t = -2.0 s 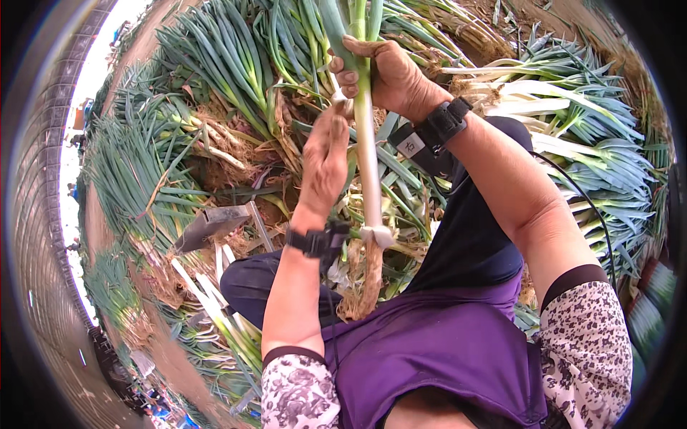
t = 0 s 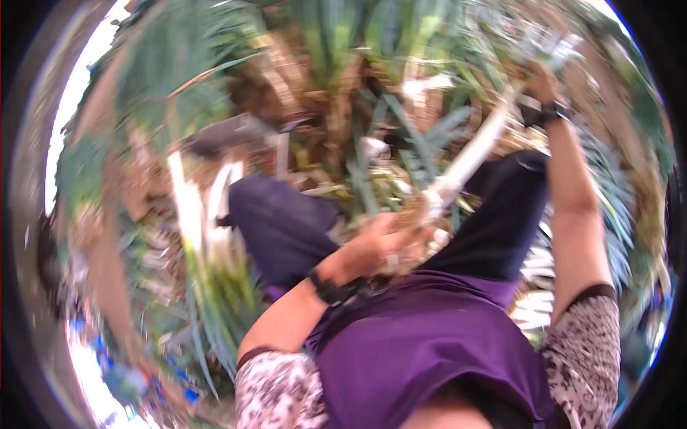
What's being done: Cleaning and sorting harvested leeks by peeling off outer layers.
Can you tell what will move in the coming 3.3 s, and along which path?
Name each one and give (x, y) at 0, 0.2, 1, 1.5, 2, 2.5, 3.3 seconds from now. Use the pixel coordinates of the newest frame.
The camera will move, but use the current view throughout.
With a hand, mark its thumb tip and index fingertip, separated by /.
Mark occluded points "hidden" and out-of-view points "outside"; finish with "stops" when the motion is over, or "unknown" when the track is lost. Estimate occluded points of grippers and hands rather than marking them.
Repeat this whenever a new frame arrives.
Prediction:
leek with white stalk and green leaves: (512, 99) (518, 107) (544, 108) (502, 58) (170, 189) (207, 249) (202, 164)
left hand: (426, 223)/(438, 238) (418, 245)/(420, 262) (354, 311)/(352, 318) (460, 101)/(400, 36) (128, 210)/(134, 193) (195, 283)/(206, 276) (318, 121)/(330, 128)
right hand: (526, 80)/(526, 69) (516, 76)/(512, 78) (556, 88)/(554, 85) (482, 44)/(490, 38) (455, 134)/(462, 139) (406, 131)/(409, 132) (367, 119)/(366, 120)

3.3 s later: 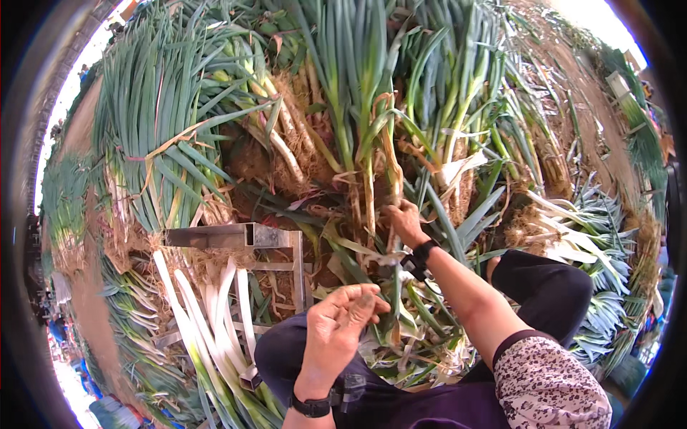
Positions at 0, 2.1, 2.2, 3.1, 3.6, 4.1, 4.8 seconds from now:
leek with white stalk and green leaves: (386, 129) (541, 192) (545, 201) (521, 233) (539, 228) (525, 234) (515, 222)
left hand: (374, 294)/(383, 291) (440, 303)/(438, 296) (465, 277)/(458, 270) (514, 261)/(505, 257) (396, 288)/(398, 289) (502, 282)/(496, 278) (487, 307)/(485, 289)
right hand: (389, 207)/(387, 206) (574, 178)/(562, 179) (573, 186)/(560, 182) (532, 217)/(526, 208) (564, 218)/(551, 204) (532, 215)/(524, 201) (535, 207)/(534, 197)

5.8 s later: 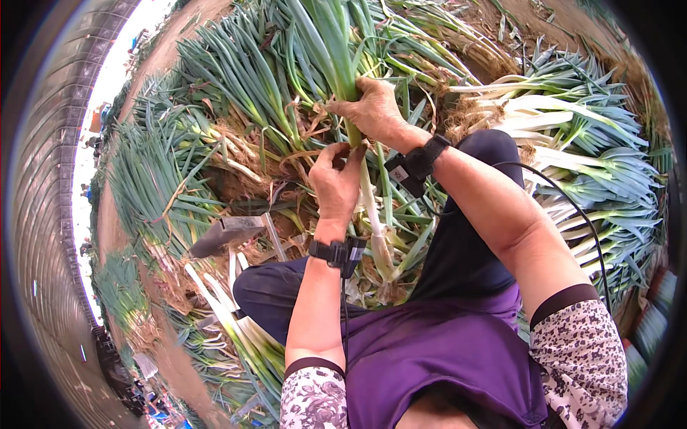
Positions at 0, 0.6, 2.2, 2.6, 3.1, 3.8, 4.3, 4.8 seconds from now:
leek with white stalk and green leaves: (354, 134) (373, 115) (437, 92) (438, 83) (476, 76) (474, 104) (447, 42) (104, 294)
left hand: (361, 151)/(352, 149) (368, 213)/(364, 214) (404, 232)/(398, 233) (386, 170)/(389, 150) (352, 265)/(349, 271) (379, 301)/(393, 305) (347, 272)/(296, 242) (217, 336)/(227, 338)
right hand: (333, 106)/(346, 98) (357, 72)/(367, 67) (441, 25)/(441, 37) (439, 32)/(433, 42) (493, 32)/(488, 38) (484, 49)/(484, 54) (461, 20)/(458, 9) (158, 262)/(145, 255)

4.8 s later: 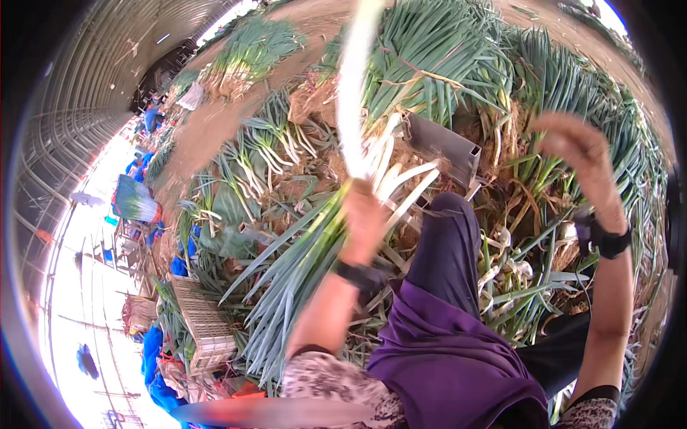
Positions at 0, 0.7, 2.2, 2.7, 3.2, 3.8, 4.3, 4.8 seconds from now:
leek with white stalk and green leaves: (535, 185) (535, 185) (536, 205) (564, 228) (585, 230) (592, 248) (587, 252) (577, 244)
left hand: (376, 181)/(375, 193) (532, 206)/(534, 214) (554, 192)/(555, 194) (580, 243)/(577, 249) (481, 293)/(473, 286) (598, 277)/(594, 277) (569, 242)/(559, 247) (582, 262)/(578, 282)
right hand: (555, 140)/(546, 116) (510, 233)/(508, 236) (526, 276)/(530, 277) (598, 217)/(589, 216) (626, 223)/(623, 222) (639, 244)/(631, 234) (630, 239)/(626, 236) (624, 230)/(618, 224)

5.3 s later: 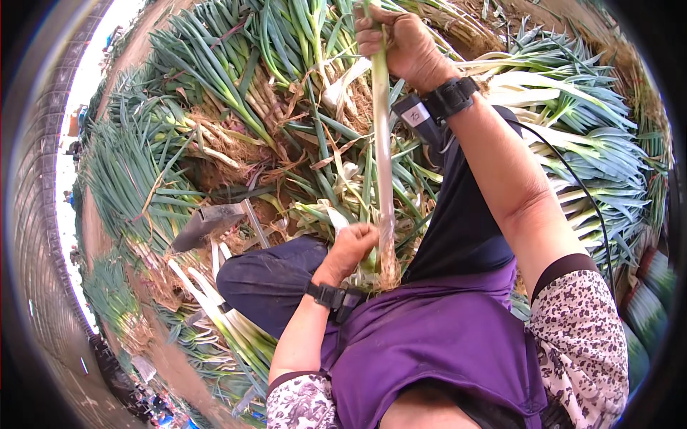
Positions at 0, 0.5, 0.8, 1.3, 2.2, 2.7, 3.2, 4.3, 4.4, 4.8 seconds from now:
leek with white stalk and green leaves: (379, 66) (403, 67) (404, 65) (411, 58) (402, 69) (98, 348) hidden hidden hidden hidden
leek with white stalk and green leaves: (259, 127) (259, 127) (259, 127) (259, 127) (259, 127) (259, 127) (259, 127) (249, 125) (258, 149) (313, 136)
left hand: (379, 234)/(380, 240) (382, 204)/(371, 207) (319, 285)/(316, 297) (351, 203)/(336, 189) (352, 234)/(333, 223) (190, 347)/(190, 350) (219, 205)/(227, 196) (207, 139)/(229, 136) (230, 137)/(245, 136) (300, 104)/(309, 105)
right hand: (372, 7)/(363, 15) (400, 14)/(398, 17) (428, 20)/(428, 23) (411, 38)/(414, 37) (415, 10)/(415, 6) (175, 251)/(177, 239) (312, 164)/(316, 167) (268, 183)/(268, 180) (283, 214)/(281, 209) (325, 215)/(326, 213)

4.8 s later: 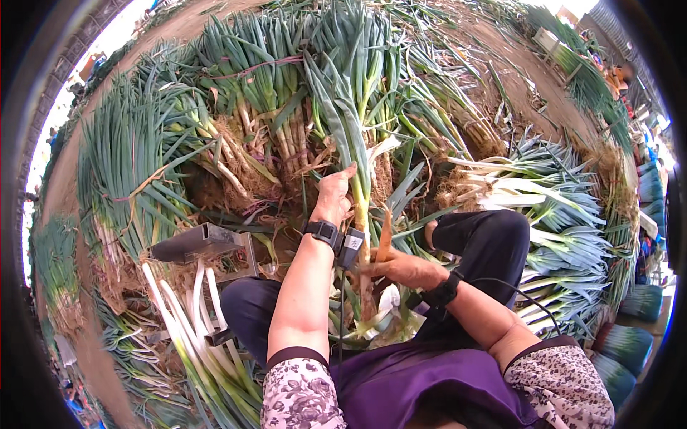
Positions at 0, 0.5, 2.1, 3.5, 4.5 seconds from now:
leek with white stalk and green leaves: (361, 195) (347, 191) (401, 186) (394, 165) (410, 157)
left hand: (353, 161)/(359, 165) (341, 173)/(346, 179) (391, 211)/(395, 212) (359, 220)/(358, 225) (382, 211)/(378, 210)
right hand: (362, 271)/(357, 269) (372, 294)/(377, 301) (405, 160)/(384, 160) (404, 127)/(400, 133) (422, 130)/(424, 124)

